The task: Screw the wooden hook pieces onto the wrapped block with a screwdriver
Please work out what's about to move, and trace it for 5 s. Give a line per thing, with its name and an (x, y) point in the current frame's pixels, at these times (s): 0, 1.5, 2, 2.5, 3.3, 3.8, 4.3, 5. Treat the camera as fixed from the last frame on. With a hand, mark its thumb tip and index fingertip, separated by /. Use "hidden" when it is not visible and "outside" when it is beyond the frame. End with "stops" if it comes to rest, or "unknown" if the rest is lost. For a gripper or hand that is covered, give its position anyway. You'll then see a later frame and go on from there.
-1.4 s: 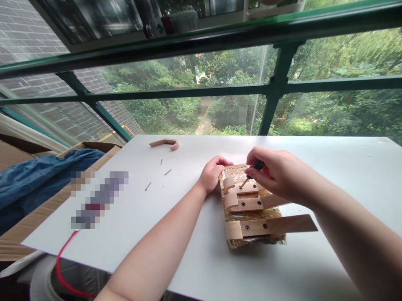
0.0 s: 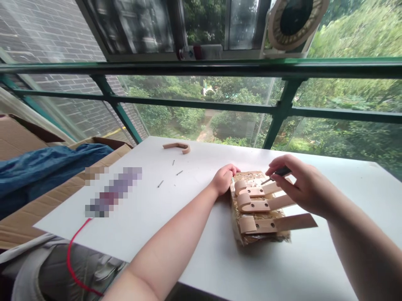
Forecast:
black-handled screwdriver: (278, 174) (260, 175) (257, 176) (261, 177) (259, 177) (256, 176) (259, 172) (262, 179)
right hand: (274, 177)/(272, 171) (255, 174)/(263, 176) (256, 180)/(252, 178) (265, 180)/(253, 176) (255, 180)/(257, 182) (252, 180)/(253, 183) (254, 171)/(263, 177) (266, 187)/(258, 180)

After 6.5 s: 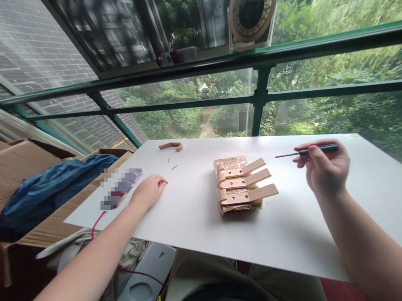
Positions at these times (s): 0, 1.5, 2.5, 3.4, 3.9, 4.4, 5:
black-handled screwdriver: (308, 151) (298, 163) (298, 163) (294, 165) (295, 165) (298, 162) (262, 144)
small metal screw: (165, 182) (244, 168) hidden hidden hidden hidden hidden
left hand: (165, 183)/(165, 185) (241, 168)/(242, 169) (240, 169)/(236, 173) (239, 168)/(232, 174) (238, 169)/(232, 175) (238, 172)/(239, 173) (241, 169)/(242, 172)
right hand: (310, 146)/(313, 147) (295, 157)/(299, 160) (294, 157)/(298, 160) (290, 159)/(294, 162) (290, 159)/(293, 162) (294, 157)/(299, 159) (256, 149)/(257, 143)

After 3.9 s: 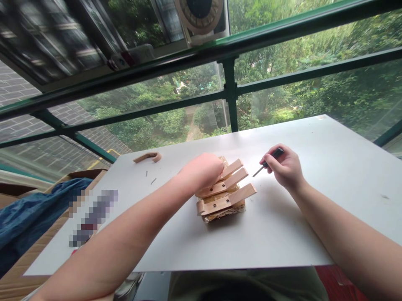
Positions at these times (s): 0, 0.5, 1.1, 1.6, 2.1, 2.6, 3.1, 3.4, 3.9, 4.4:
black-handled screwdriver: (270, 160) (273, 156) (230, 146) (222, 148) (220, 157) (219, 158) (219, 156) (219, 148) stops
left hand: (217, 174)/(211, 180) (217, 177)/(219, 177) (218, 173)/(220, 176) (217, 171)/(219, 173) (210, 172)/(204, 181) (212, 172)/(209, 178) (211, 173)/(210, 177) (210, 172)/(212, 175) (210, 172)/(212, 176) (216, 167)/(219, 168)
right hand: (265, 155)/(269, 157) (269, 151)/(274, 153) (225, 154)/(225, 147) (221, 155)/(218, 151) (217, 164)/(218, 161) (216, 163)/(218, 161) (216, 162)/(218, 160) (217, 151)/(217, 148) (214, 154)/(216, 152) (213, 155)/(219, 152)

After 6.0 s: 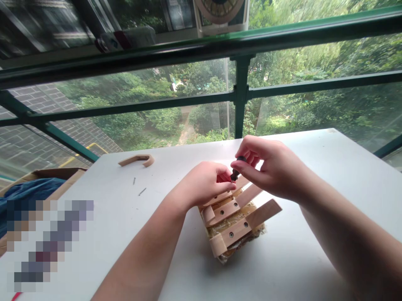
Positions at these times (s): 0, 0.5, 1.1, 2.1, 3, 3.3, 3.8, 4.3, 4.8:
left hand: (236, 186)/(230, 188) (235, 187)/(231, 188) (235, 187)/(232, 189) (236, 184)/(236, 182) (238, 183)/(244, 177) (245, 187)/(239, 170) (240, 178)/(244, 172) (239, 177)/(243, 175) (245, 179)/(237, 175)
right hand: (236, 166)/(241, 165) (253, 167)/(234, 168) (240, 165)/(246, 168) (248, 164)/(241, 166) (253, 175)/(241, 175) (255, 173)/(244, 175) (253, 170)/(244, 173) (244, 169)/(230, 165) (244, 169)/(238, 167)

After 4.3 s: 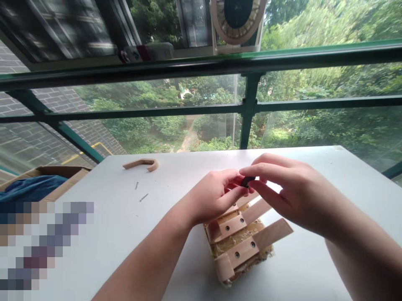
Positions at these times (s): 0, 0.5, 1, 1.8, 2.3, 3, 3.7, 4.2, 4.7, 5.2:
left hand: (250, 192)/(254, 189) (255, 194)/(247, 189) (256, 193)/(250, 189) (253, 195)/(254, 193) (250, 189)/(252, 191) (252, 192)/(241, 190) (249, 192)/(247, 191) (253, 191)/(247, 186) (253, 191)/(246, 188) (248, 193)/(250, 196)
right hand: (257, 184)/(242, 178) (256, 184)/(249, 181) (264, 186)/(244, 180) (257, 183)/(259, 185) (259, 177)/(251, 178) (248, 173)/(259, 181) (252, 178)/(253, 181) (246, 173)/(259, 182) (260, 180)/(247, 175) (250, 175)/(259, 183)

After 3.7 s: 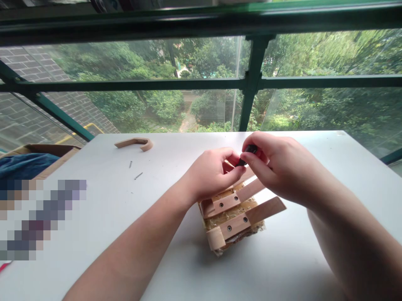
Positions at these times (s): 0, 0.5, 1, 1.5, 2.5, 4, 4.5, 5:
right hand: (249, 156)/(250, 160) (242, 151)/(256, 160) (257, 158)/(244, 153) (247, 153)/(256, 161) (245, 145)/(263, 172) (255, 153)/(239, 139) (249, 153)/(252, 157) (262, 154)/(248, 155)

